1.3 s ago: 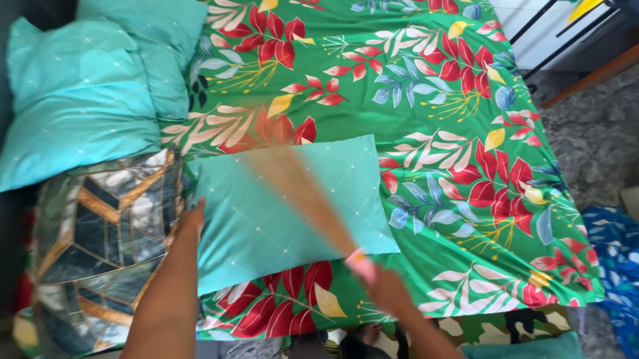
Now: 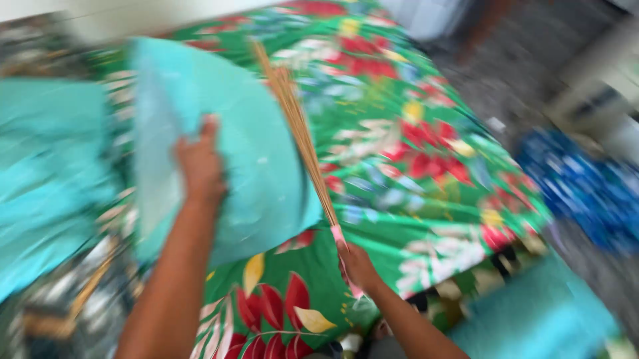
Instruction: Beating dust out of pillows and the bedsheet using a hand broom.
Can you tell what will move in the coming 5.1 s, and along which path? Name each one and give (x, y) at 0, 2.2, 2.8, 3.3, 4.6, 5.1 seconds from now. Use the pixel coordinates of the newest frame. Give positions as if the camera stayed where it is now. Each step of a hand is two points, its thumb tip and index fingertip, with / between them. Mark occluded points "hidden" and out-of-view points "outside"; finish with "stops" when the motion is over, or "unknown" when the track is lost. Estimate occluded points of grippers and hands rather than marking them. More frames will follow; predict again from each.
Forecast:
stick hand broom with pink handle: (310, 165) hidden (361, 174) (402, 168) (328, 201) (331, 185)
teal pillow: (220, 155) hidden hidden hidden (497, 358) (497, 358)
dark marble-patterned pillow with gold lines: (70, 304) (70, 304) (74, 339) (75, 287) (326, 208) (319, 206)
left hand: (210, 122)/(198, 133) outside outside (70, 265)/(53, 250) (261, 213)/(253, 225) (247, 196)/(252, 208)

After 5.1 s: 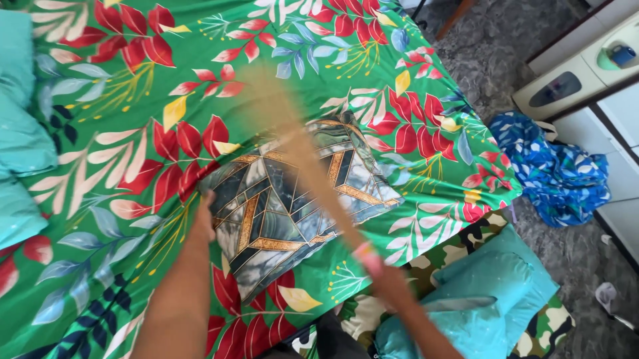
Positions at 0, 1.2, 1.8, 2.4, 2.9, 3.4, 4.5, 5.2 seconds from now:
stick hand broom with pink handle: (315, 179) (352, 125) (331, 200) (311, 230) (504, 164) (473, 165) (320, 219) (307, 191)
dark marble-patterned pillow with gold lines: (298, 199) (339, 163) (331, 199) (309, 234) (320, 228) (306, 230) stops
left hand: (213, 191)/(218, 202) (313, 155)/(308, 130) (270, 248)/(275, 237) (239, 241)/(226, 252) (260, 207)/(252, 203) (239, 222)/(226, 224) (218, 223)/(212, 235) (196, 231)/(216, 233)
right hand: (373, 273)/(375, 264) (406, 248)/(393, 248) (399, 282)/(387, 270) (368, 321)/(368, 312) (433, 282)/(429, 287) (398, 281)/(404, 283) (343, 297)/(340, 286) (322, 300)/(324, 298)

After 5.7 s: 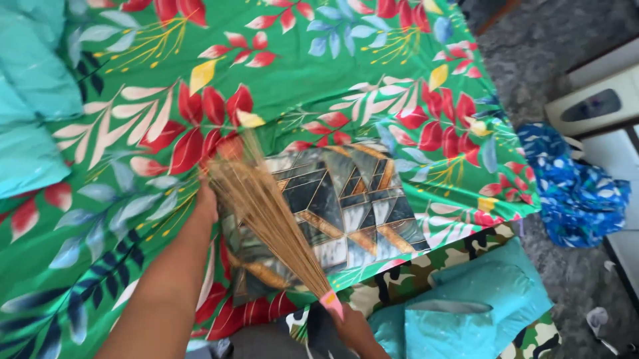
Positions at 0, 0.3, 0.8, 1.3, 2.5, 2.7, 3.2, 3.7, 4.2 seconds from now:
stick hand broom with pink handle: (277, 231) (391, 184) (459, 112) (380, 168) outside (624, 297) (585, 201) (510, 153) (459, 114)
dark marble-patterned pillow with gold lines: (319, 217) (324, 214) (446, 147) (419, 224) (312, 223) (314, 198) (321, 186) (307, 175) (310, 180)
left hand: (203, 173)/(218, 182) (254, 136)/(246, 149) (486, 39)/(471, 29) (405, 157)/(401, 142) (241, 167)/(241, 176) (255, 141)/(246, 139) (257, 119)/(242, 111) (251, 222)/(248, 191) (252, 226)/(245, 203)
right hand: (334, 305)/(340, 304) (381, 289)/(378, 287) (446, 278)/(425, 263) (408, 309)/(401, 294) (585, 307)/(542, 299) (515, 300)/(486, 278) (441, 257)/(427, 254) (377, 237)/(382, 231) (361, 211)/(352, 213)

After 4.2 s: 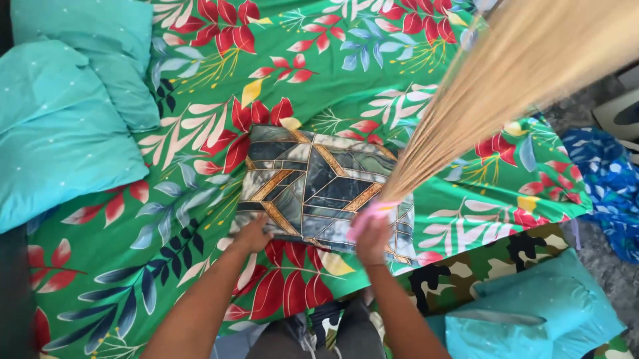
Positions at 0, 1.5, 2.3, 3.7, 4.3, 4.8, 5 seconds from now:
stick hand broom with pink handle: (454, 125) hidden (390, 167) (271, 157) (351, 201) (362, 214) (364, 211)
dark marble-patterned pillow with gold lines: (321, 191) (307, 190) (298, 134) (246, 168) (253, 160) (299, 181) (257, 189)
left hand: (270, 235)/(265, 214) (258, 114)/(251, 123) (280, 84)/(274, 59) (181, 63)/(171, 52) (210, 54)/(198, 31) (245, 175)/(267, 154) (181, 219)/(197, 199)

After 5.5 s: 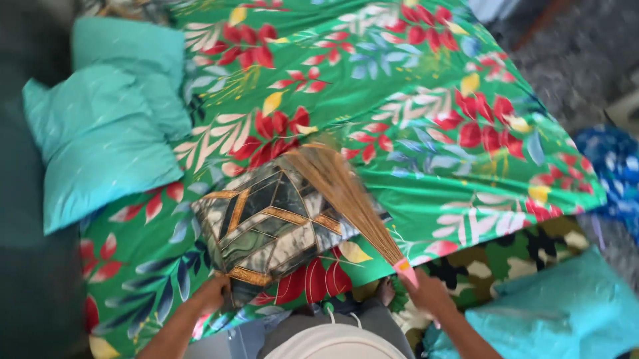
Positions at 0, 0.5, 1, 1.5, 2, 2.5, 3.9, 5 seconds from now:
stick hand broom with pink handle: (359, 207) (408, 200) (376, 204) (368, 82) (362, 118) (359, 87) (450, 90) (331, 141)
dark marble-patterned pillow with gold lines: (280, 219) (283, 217) (281, 228) (270, 144) (286, 130) (290, 158) (292, 210) (289, 121)
left hand: (223, 294)/(230, 285) (245, 258)/(230, 266) (196, 204)/(194, 221) (245, 67)/(240, 58) (293, 86)/(289, 62) (303, 137)/(303, 109) (208, 245)/(218, 243) (273, 88)/(269, 61)
right hand: (397, 276)/(408, 270) (425, 260)/(425, 251) (413, 276)/(409, 263) (383, 191)/(377, 209) (380, 210)/(374, 229) (389, 213)/(382, 228) (350, 205)/(354, 197) (329, 224)/(319, 242)

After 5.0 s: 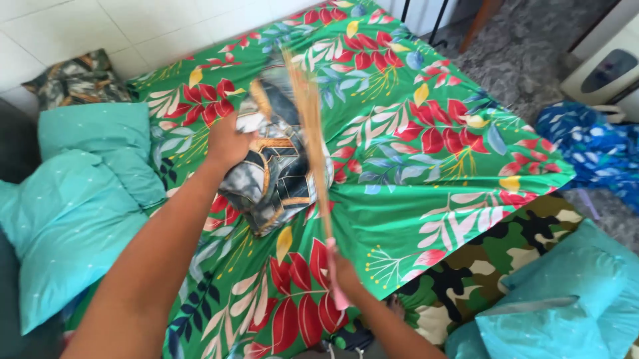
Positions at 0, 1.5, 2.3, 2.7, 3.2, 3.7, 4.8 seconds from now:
stick hand broom with pink handle: (316, 165) (338, 199) (244, 153) (274, 167) (244, 185) (241, 200) (373, 255)
dark marble-patterned pillow with gold lines: (275, 155) (256, 163) (253, 171) (235, 169) (239, 168) (234, 162) (235, 164)
left hand: (255, 130)/(246, 108) (214, 166)/(199, 145) (210, 134)/(200, 118) (191, 146)/(177, 131) (188, 150)/(179, 136) (185, 150)/(180, 135) (195, 143)/(189, 129)
right hand: (333, 241)/(327, 260) (346, 228)/(343, 248) (303, 237)/(297, 244) (318, 246)/(319, 262) (309, 261)/(308, 259) (315, 267)/(311, 265) (422, 312)/(421, 300)

